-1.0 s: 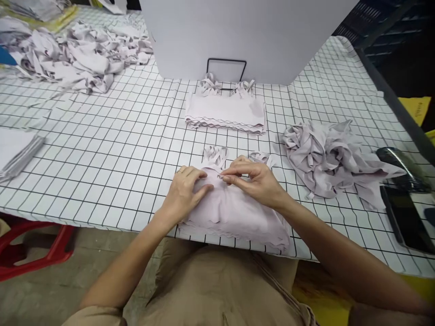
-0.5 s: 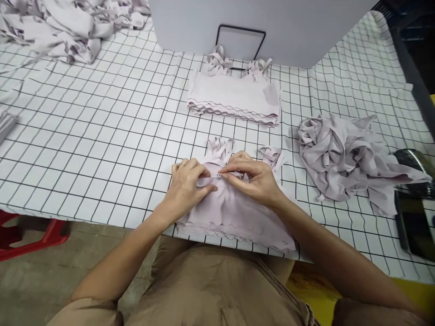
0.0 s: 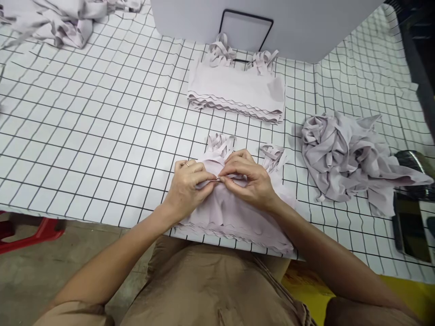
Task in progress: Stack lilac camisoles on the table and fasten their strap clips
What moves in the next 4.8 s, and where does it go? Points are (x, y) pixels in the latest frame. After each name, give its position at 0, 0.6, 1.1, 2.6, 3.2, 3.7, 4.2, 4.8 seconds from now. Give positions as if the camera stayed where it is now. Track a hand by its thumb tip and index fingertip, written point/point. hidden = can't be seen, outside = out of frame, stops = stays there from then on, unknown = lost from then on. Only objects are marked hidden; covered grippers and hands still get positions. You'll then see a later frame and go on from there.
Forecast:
lilac camisole with scalloped hem: (235, 201) (234, 202) (236, 202) (233, 198) (258, 216) (263, 218) (262, 220) (295, 242)
left hand: (216, 178)/(216, 181) (216, 178)/(216, 182) (212, 176)/(212, 181) (221, 202)/(240, 193) (325, 176)/(297, 175) (382, 166)/(347, 170) (429, 141)/(366, 145) (392, 198)/(344, 192)
right hand: (222, 176)/(219, 180) (222, 176)/(220, 182) (222, 174)/(223, 181) (281, 148)/(286, 153) (299, 181)/(287, 175) (295, 166)/(292, 162) (292, 173)/(288, 181) (367, 184)/(362, 184)

